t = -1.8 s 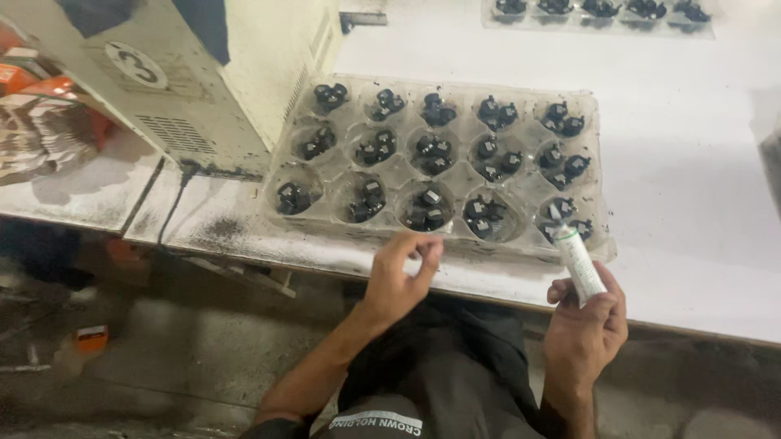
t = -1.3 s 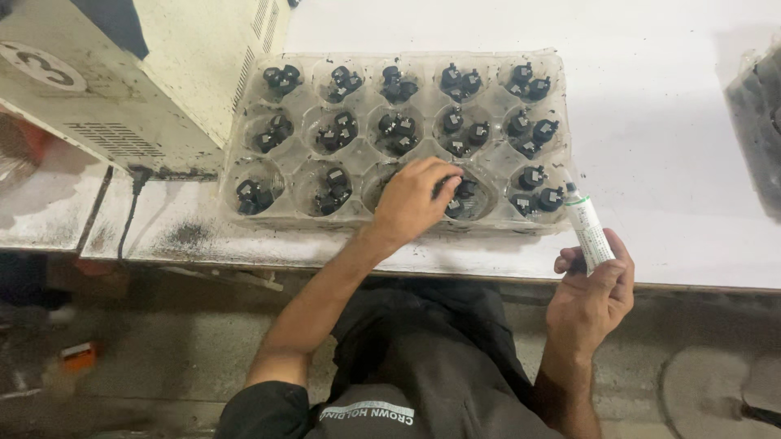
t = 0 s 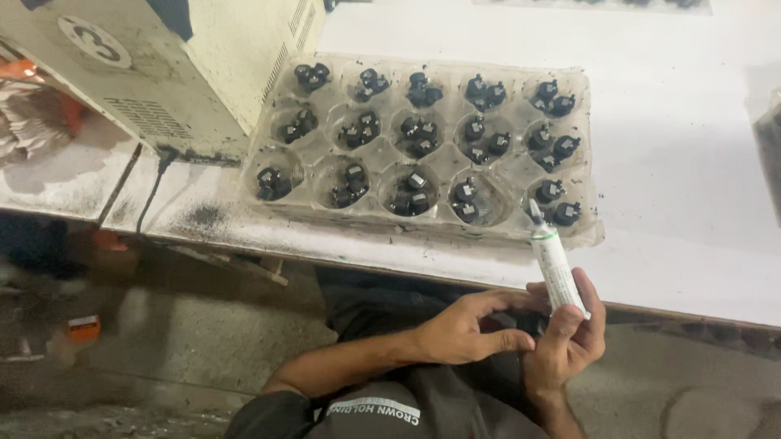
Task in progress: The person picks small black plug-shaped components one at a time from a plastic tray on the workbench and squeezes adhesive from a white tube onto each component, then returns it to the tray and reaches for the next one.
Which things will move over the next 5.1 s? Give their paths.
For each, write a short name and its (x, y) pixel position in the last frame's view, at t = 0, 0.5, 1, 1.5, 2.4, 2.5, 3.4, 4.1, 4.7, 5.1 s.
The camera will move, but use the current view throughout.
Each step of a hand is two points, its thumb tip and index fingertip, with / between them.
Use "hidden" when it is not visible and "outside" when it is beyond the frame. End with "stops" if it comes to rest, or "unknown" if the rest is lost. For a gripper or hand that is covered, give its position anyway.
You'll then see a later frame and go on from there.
white adhesive tube: (555, 268) (523, 263) (518, 255) (482, 278) (454, 276) (453, 277) (453, 282) stops
small black plug-shaped component: hidden (518, 317) (492, 287) (420, 223) (418, 224) (418, 224) (418, 228) stops
left hand: (517, 346)/(534, 314) (496, 328)/(504, 304) (470, 294)/(480, 274) (398, 236)/(408, 207) (401, 236)/(406, 206) (400, 238)/(405, 208) (401, 244)/(405, 211) stops
right hand: (578, 310)/(580, 272) (545, 302)/(545, 266) (539, 296)/(542, 263) (515, 321)/(513, 279) (471, 306)/(478, 281) (471, 306)/(478, 281) (471, 310)/(479, 284) (470, 312)/(479, 285) stops

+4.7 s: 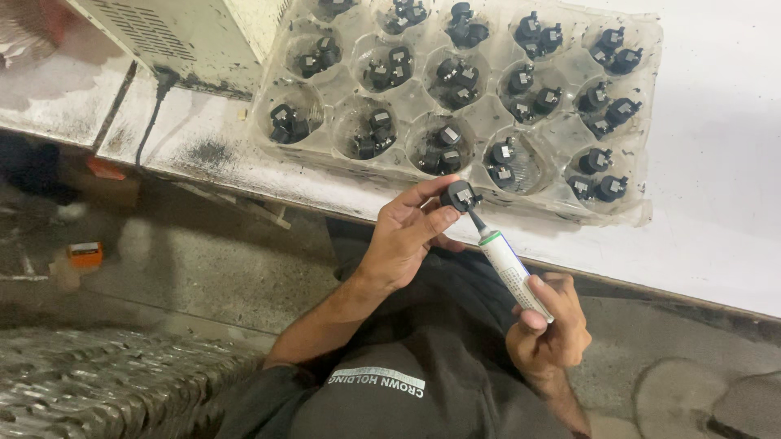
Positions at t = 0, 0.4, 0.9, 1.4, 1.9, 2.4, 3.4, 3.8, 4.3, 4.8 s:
white adhesive tube: (510, 270) (508, 269) (507, 274) (506, 275) (557, 266) (580, 264) (519, 272) stops
small black plug-shaped component: (460, 195) (461, 198) (460, 201) (461, 201) (453, 195) (452, 199) (470, 219) stops
left hand: (448, 214)/(455, 180) (449, 217)/(455, 180) (447, 220)/(453, 185) (446, 218)/(456, 184) (444, 216)/(445, 180) (440, 216)/(443, 182) (453, 229)/(460, 211) stops
right hand: (530, 309)/(539, 274) (529, 307)/(539, 276) (527, 311)/(535, 282) (527, 311)/(534, 284) (595, 319)/(587, 275) (592, 311)/(602, 270) (528, 306)/(547, 281) (526, 304)/(546, 279) (522, 302)/(543, 277) (520, 300)/(539, 277)

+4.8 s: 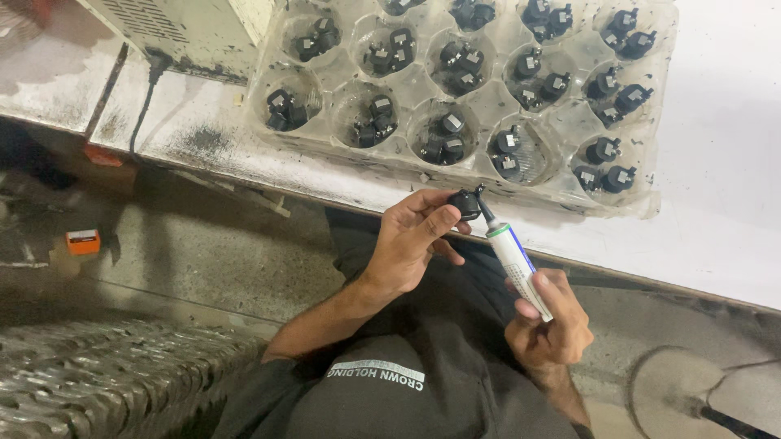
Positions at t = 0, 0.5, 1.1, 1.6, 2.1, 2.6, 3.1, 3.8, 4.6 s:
white adhesive tube: (515, 263) (513, 264) (619, 237) (686, 257) (727, 265) (715, 263) (579, 265) (558, 251) (507, 246)
small black plug-shaped component: (466, 205) (463, 200) (482, 166) (537, 162) stops
small black plug-shaped component: (506, 140) (506, 140) (506, 140) (513, 141) (519, 141) (524, 142) (501, 160) (467, 187) (456, 182)
left hand: (447, 215)/(457, 199) (442, 207)/(455, 195) (480, 179)/(485, 157) (534, 174)/(538, 164) (513, 154)/(525, 143) (512, 162)/(519, 137) (529, 334)/(548, 297) (457, 210)/(462, 177) (444, 201)/(449, 167)
right hand: (522, 295)/(543, 272) (519, 295)/(539, 273) (623, 275)/(642, 254) (696, 303)/(708, 277) (723, 309)/(741, 286) (709, 310)/(731, 283) (586, 316)/(607, 282) (569, 296)/(585, 264) (516, 274)/(534, 258)

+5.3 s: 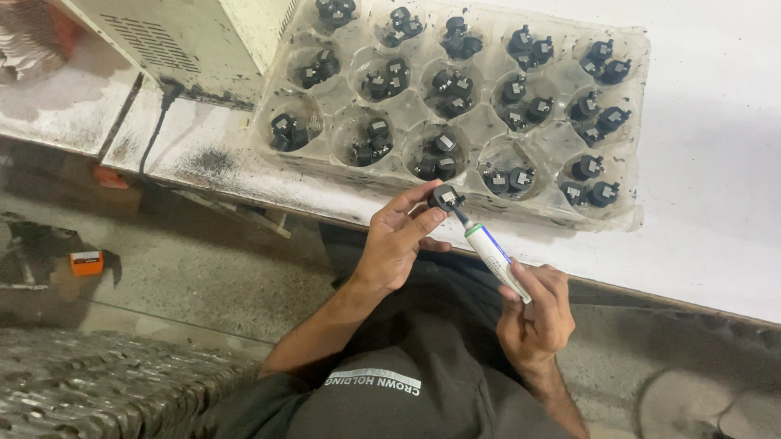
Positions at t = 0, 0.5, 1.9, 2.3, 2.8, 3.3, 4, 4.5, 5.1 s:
white adhesive tube: (492, 256) (493, 257) (506, 252) (502, 251) (504, 253) (500, 254) (501, 255) (517, 249) (628, 247)
small black plug-shaped component: (445, 198) (444, 195) (450, 207) (452, 208) (454, 209) (451, 209) (450, 209) (438, 193) (512, 151)
left hand: (435, 216)/(437, 184) (434, 213)/(437, 183) (437, 213)/(437, 207) (440, 216)/(438, 209) (444, 217)/(440, 210) (441, 217)/(439, 210) (435, 208)/(438, 215) (419, 192)/(429, 198) (517, 166)/(515, 145)
right hand: (503, 280)/(517, 265) (503, 281)/(517, 267) (515, 279)/(534, 260) (511, 275)/(528, 260) (515, 275)/(530, 262) (509, 276)/(527, 263) (510, 278)/(526, 264) (527, 274)/(545, 261) (642, 278)/(652, 262)

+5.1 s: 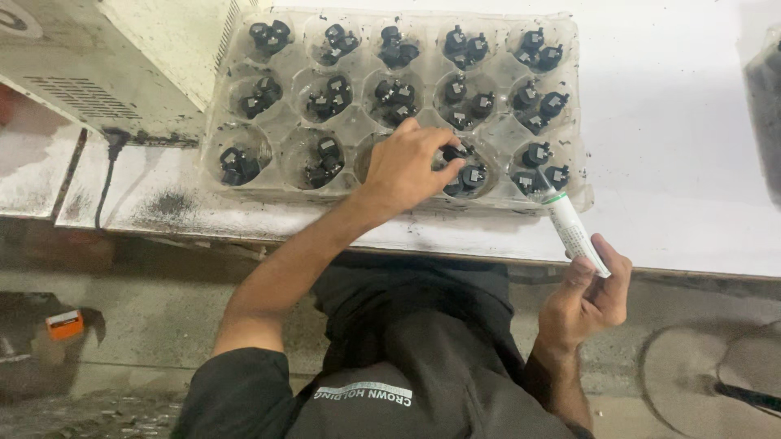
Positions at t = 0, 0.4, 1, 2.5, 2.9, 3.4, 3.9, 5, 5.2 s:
white adhesive tube: (572, 229) (569, 227) (565, 224) (539, 219) (512, 240) (506, 230) (471, 249) (452, 247) (450, 248)
small black plug-shaped component: (453, 185) (453, 185) hidden (447, 224) (491, 304) (469, 282) (412, 200) (407, 199) (405, 198)
left hand: (459, 166)/(454, 146) (465, 166)/(455, 149) (469, 177)/(462, 171) (457, 239)/(456, 206) (490, 323)/(495, 295) (466, 294)/(474, 266) (400, 218)/(403, 185) (396, 216)/(395, 183) (393, 215)/(392, 183)
right hand: (587, 258)/(597, 240) (582, 258)/(593, 238) (581, 254)/(591, 234) (572, 251)/(556, 225) (525, 274)/(530, 243) (522, 268)/(526, 237) (494, 282)/(500, 249) (473, 266)/(479, 248) (470, 268)/(476, 249)

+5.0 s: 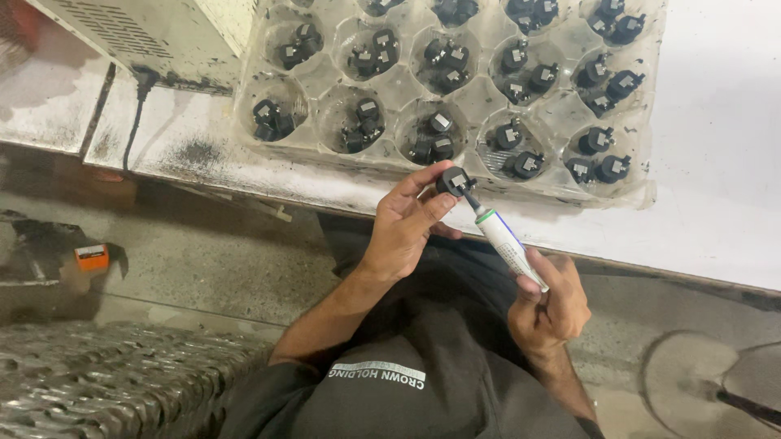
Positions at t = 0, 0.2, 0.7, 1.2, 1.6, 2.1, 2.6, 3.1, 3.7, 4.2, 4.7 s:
white adhesive tube: (506, 244) (504, 245) (512, 245) (560, 230) (513, 246) (509, 244) (509, 245) (509, 248) (505, 252) (541, 233) (618, 235)
small black plug-shaped component: (455, 182) (453, 181) (454, 191) (448, 189) (453, 194) (457, 197) (456, 197) (455, 200) (450, 200) (444, 176) (497, 157)
left hand: (447, 202)/(448, 165) (443, 200)/(445, 164) (443, 200)/(448, 181) (437, 198)/(444, 182) (441, 204)/(445, 190) (446, 209)/(450, 191) (445, 209)/(451, 191) (445, 210)/(451, 193) (435, 204)/(446, 198) (438, 193)/(441, 165) (486, 161)/(510, 142)
right hand: (529, 267)/(537, 249) (524, 269)/(533, 250) (536, 277)/(545, 253) (582, 270)/(587, 233) (529, 276)/(546, 253) (522, 269)/(538, 254) (519, 271)/(535, 255) (520, 273)/(535, 255) (519, 278)/(533, 261) (556, 261)/(572, 243) (626, 267)/(645, 246)

